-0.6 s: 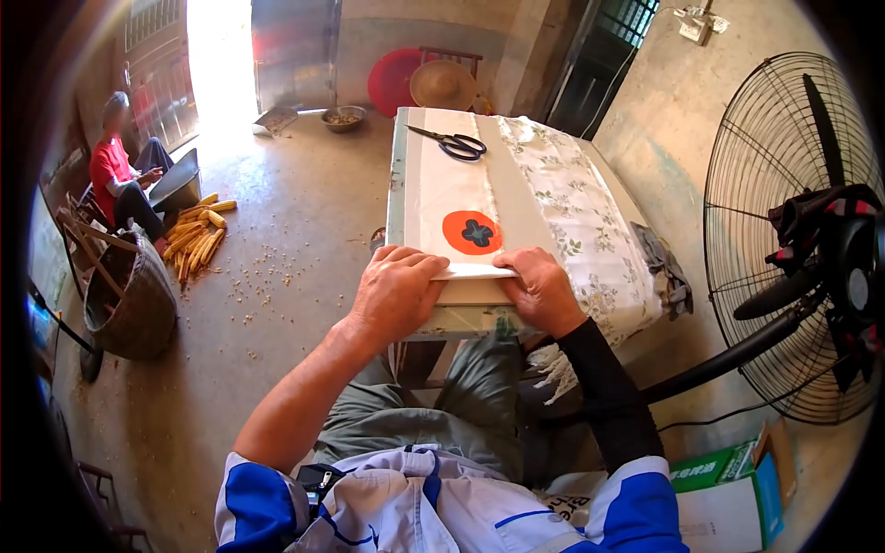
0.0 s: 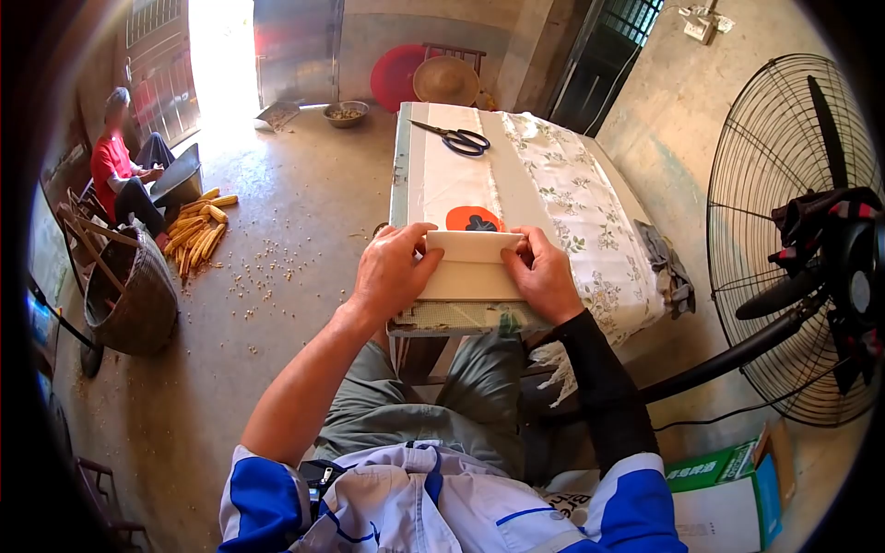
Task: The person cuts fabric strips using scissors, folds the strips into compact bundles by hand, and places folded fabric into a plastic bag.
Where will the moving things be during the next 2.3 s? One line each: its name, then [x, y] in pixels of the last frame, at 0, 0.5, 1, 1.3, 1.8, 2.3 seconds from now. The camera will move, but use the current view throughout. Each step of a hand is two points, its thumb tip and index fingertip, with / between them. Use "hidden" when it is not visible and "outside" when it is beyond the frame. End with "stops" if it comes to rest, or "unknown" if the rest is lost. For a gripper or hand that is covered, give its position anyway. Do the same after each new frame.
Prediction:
left hand: [434, 252]/[431, 229] [435, 248]/[421, 219] [435, 248]/[417, 215] [432, 248]/[414, 219] [435, 248]/[413, 226] [434, 249]/[412, 217]
right hand: [506, 251]/[512, 233] [501, 247]/[516, 225] [498, 249]/[517, 226] [498, 249]/[517, 229] [418, 289]/[442, 229] [452, 294]/[482, 235]

